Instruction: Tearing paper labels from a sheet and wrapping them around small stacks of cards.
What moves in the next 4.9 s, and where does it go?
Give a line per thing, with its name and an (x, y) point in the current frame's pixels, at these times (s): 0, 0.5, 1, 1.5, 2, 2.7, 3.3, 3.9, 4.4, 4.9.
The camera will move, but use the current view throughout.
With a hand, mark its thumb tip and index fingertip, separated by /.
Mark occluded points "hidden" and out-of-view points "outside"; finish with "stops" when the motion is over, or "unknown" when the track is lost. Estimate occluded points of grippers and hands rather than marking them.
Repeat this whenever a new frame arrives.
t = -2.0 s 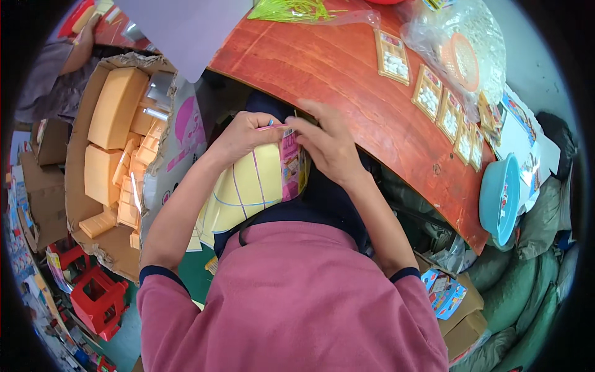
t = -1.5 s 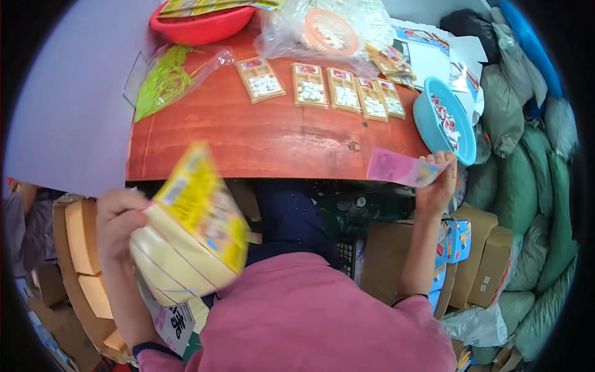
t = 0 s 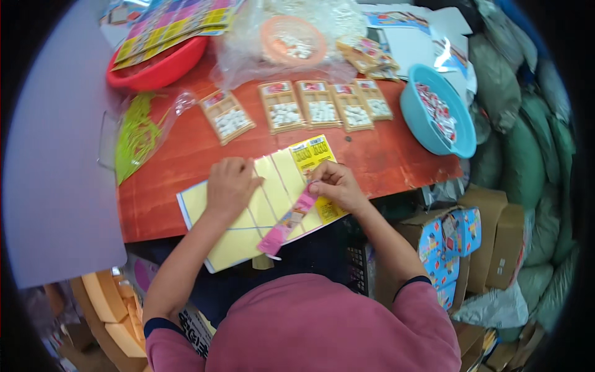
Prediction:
yellow label backing sheet: (260, 205) (366, 174) (362, 164) stops
pink label strip: (290, 219) (401, 202) (382, 196) (355, 211) (372, 298) (246, 165) (239, 160) (207, 220) stops
yellow label strip: (308, 166) (411, 153) (406, 159) stops
yellow label strip: (324, 156) (419, 153) stops
small tan tray of white pieces: (227, 116) (227, 116) (225, 113) (234, 170) (234, 177) (234, 177) (239, 173) (210, 229) (219, 228) (216, 229)
left hand: (261, 180)/(254, 160) (387, 150)/(379, 136) (247, 114)/(228, 91) (260, 177)/(237, 145) (363, 195)/(371, 179) (221, 179)/(217, 167) (217, 171)/(211, 163) (189, 240)/(181, 236) (201, 239)/(202, 233) (197, 239)/(199, 231)
right hand: (312, 186)/(317, 181) (428, 183)/(431, 181) (396, 184)/(395, 177) (364, 204)/(367, 195) (417, 294)/(423, 286) (271, 145)/(281, 135) (258, 147)/(269, 136) (220, 201)/(227, 187) stops

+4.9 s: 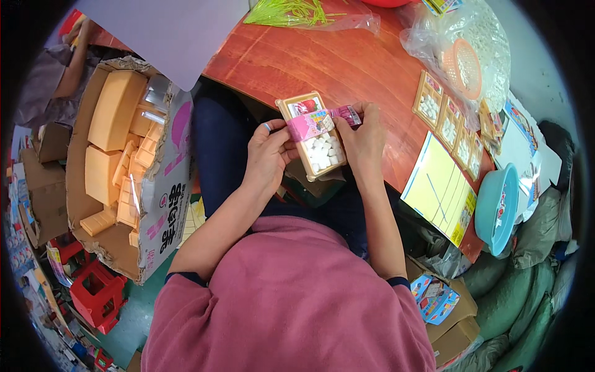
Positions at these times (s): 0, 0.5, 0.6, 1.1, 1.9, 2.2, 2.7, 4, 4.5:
yellow label backing sheet: (440, 189) (440, 189) (440, 189) (440, 189) (440, 189) (440, 189) (436, 197) (401, 206) (412, 201)
pink label strip: (314, 124) (313, 122) (313, 125) (303, 134) (397, 121) (507, 123) hidden hidden hidden
yellow label strip: (462, 217) (462, 217) (462, 217) (462, 217) (462, 217) (462, 218) (461, 220) (434, 205) (447, 193)
yellow label strip: (468, 220) (468, 220) (468, 220) (468, 220) (468, 220) (466, 222) (464, 225) (447, 193) (461, 188)
small tan tray of white pieces: (312, 135) (310, 134) (308, 133) (300, 144) (394, 128) (501, 123) stops
left hand: (286, 128)/(292, 124) (293, 125)/(299, 126) (290, 125)/(296, 125) (292, 134)/(312, 135) (367, 126)/(362, 106) (415, 160)/(416, 153) (424, 189)/(437, 165) (430, 188)/(438, 174) (439, 174)/(434, 169)
right hand: (340, 117)/(356, 111) (341, 116)/(356, 112) (345, 114)/(358, 112) (309, 124)/(317, 128) (405, 132)/(399, 126) (509, 127)/(497, 121) (443, 196)/(453, 191) (440, 190)/(453, 192) (462, 193)/(468, 191)

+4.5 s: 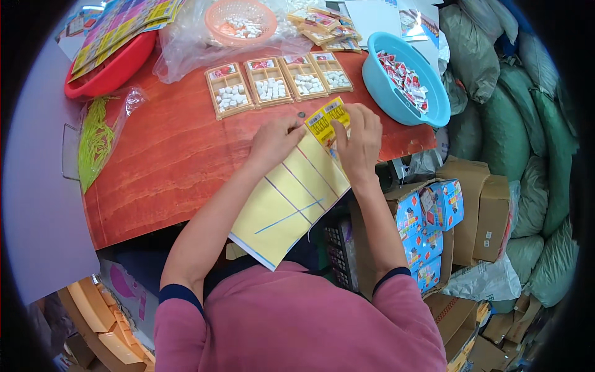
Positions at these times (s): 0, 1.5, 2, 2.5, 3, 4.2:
yellow label backing sheet: (290, 188) (295, 196) (280, 195) (267, 201) (170, 165) (137, 158)
yellow label strip: (325, 138) (319, 118) (329, 159) (321, 173) (334, 138) (332, 158)
yellow label strip: (338, 115) (357, 145) (349, 169) (346, 183) (199, 133) (183, 127)
small tan tray of white pieces: (229, 89) (229, 89) (229, 89) (229, 89) (229, 89) (271, 162)
left hand: (303, 131)/(297, 130) (304, 138)/(304, 132) (303, 130)/(302, 132) (289, 135)/(288, 143) (152, 126)/(152, 125) (292, 182)/(282, 143)
right hand: (339, 122)/(343, 113) (316, 129)/(316, 135) (332, 127)/(320, 114) (307, 143)/(295, 134) (382, 127)/(380, 127) (378, 133)/(374, 121)

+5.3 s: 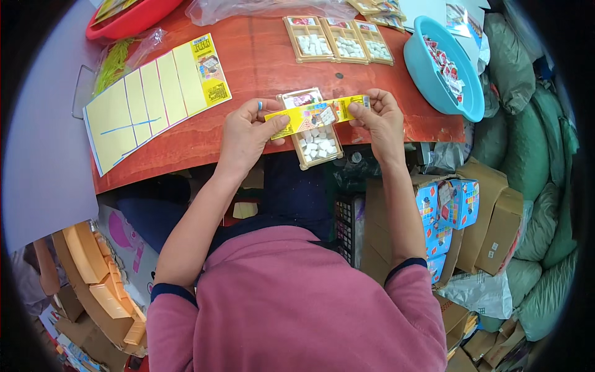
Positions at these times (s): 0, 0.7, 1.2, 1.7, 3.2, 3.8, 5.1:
yellow label backing sheet: (156, 100) (156, 100) (156, 100) (156, 100) (156, 100) (156, 100) (181, 143)
yellow label strip: (316, 115) (308, 123) (244, 161) (248, 156) (210, 184) (255, 123) hidden
yellow label strip: (211, 69) (211, 69) (211, 69) (211, 69) (211, 69) (211, 69) (253, 125)
small tan tray of white pieces: (311, 128) (306, 130) (237, 162) (243, 160) (211, 187) (252, 120) hidden
left hand: (288, 117)/(282, 108) (281, 131)/(273, 121) (214, 178)/(206, 178) (222, 169)/(222, 166) (211, 184)/(229, 176) (231, 129)/(232, 115) (207, 68)/(209, 72)
right hand: (354, 102)/(364, 92) (330, 116)/(346, 101) (265, 139)/(276, 120) (267, 136)/(275, 119) (217, 178)/(225, 153) (263, 125)/(259, 114) (218, 68)/(220, 66)

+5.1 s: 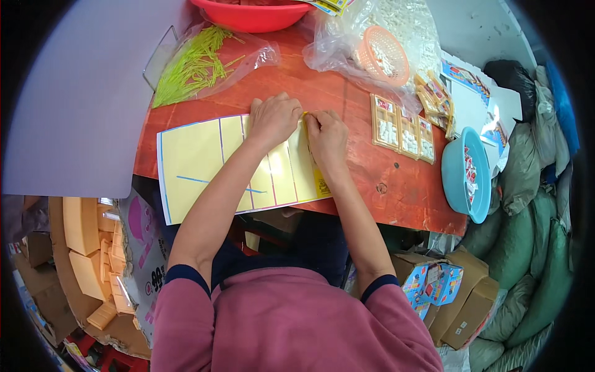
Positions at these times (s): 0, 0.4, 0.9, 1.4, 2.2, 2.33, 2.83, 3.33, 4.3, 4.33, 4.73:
yellow label backing sheet: (242, 166) (242, 171) (246, 170) (249, 168) (246, 176) (247, 177) (254, 173) (253, 172) (226, 134) stops
yellow label strip: (321, 181) (313, 113) (324, 160) (322, 162) (318, 112) (317, 113) (332, 159) (330, 165) (396, 231) (394, 230) (397, 217)
small tan tray of white pieces: (385, 122) (385, 122) (385, 122) (385, 122) (385, 122) (385, 122) (385, 122) (385, 122) (388, 126) (388, 126) (367, 168)
left hand: (297, 109)/(294, 113) (300, 112)/(297, 114) (310, 118)/(299, 118) (306, 121)/(298, 120) (304, 118)/(303, 118) (304, 118)/(306, 119) (314, 122)/(304, 118) (315, 126)/(301, 120) (384, 127)/(386, 106) (389, 128)/(390, 105) (371, 187)/(379, 152)
right hand: (309, 116)/(310, 114) (308, 116)/(310, 115) (329, 124)/(327, 129) (357, 117)/(354, 111) (314, 120)/(315, 117) (315, 120)/(316, 117) (343, 135)/(342, 132) (329, 123)/(325, 113) (437, 219)/(438, 216) (436, 220)/(437, 216) (437, 215)/(439, 210)

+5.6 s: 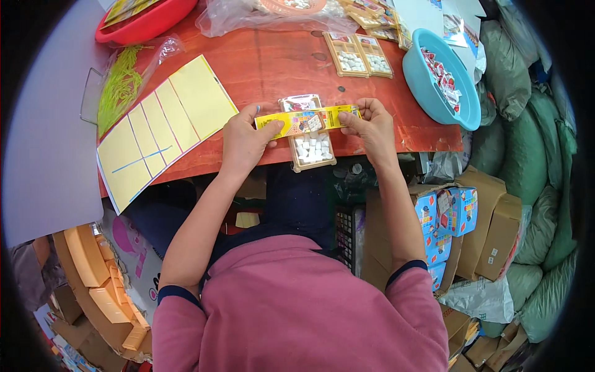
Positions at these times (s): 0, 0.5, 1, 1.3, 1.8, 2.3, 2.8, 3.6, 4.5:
yellow label strip: (308, 122) (306, 123) (276, 142) (255, 159) (263, 163) (262, 167) (259, 163) (257, 163) (228, 186)
small tan tray of white pieces: (308, 133) (308, 133) (279, 148) (257, 163) (263, 168) (263, 172) (259, 169) (257, 169) (225, 195)
left hand: (281, 122)/(273, 112) (275, 125)/(270, 109) (248, 149)/(240, 143) (231, 175)/(220, 176) (242, 179)/(235, 181) (243, 182)/(240, 175) (242, 179)/(235, 172) (241, 176)/(244, 169) (209, 185)/(226, 172)
right hand: (342, 112)/(351, 105) (334, 114)/(344, 109) (302, 125)/(313, 119) (279, 134)/(291, 125) (279, 136)/(286, 130) (277, 141)/(282, 134) (275, 140)/(281, 134) (274, 140)/(280, 135) (227, 175)/(233, 170)

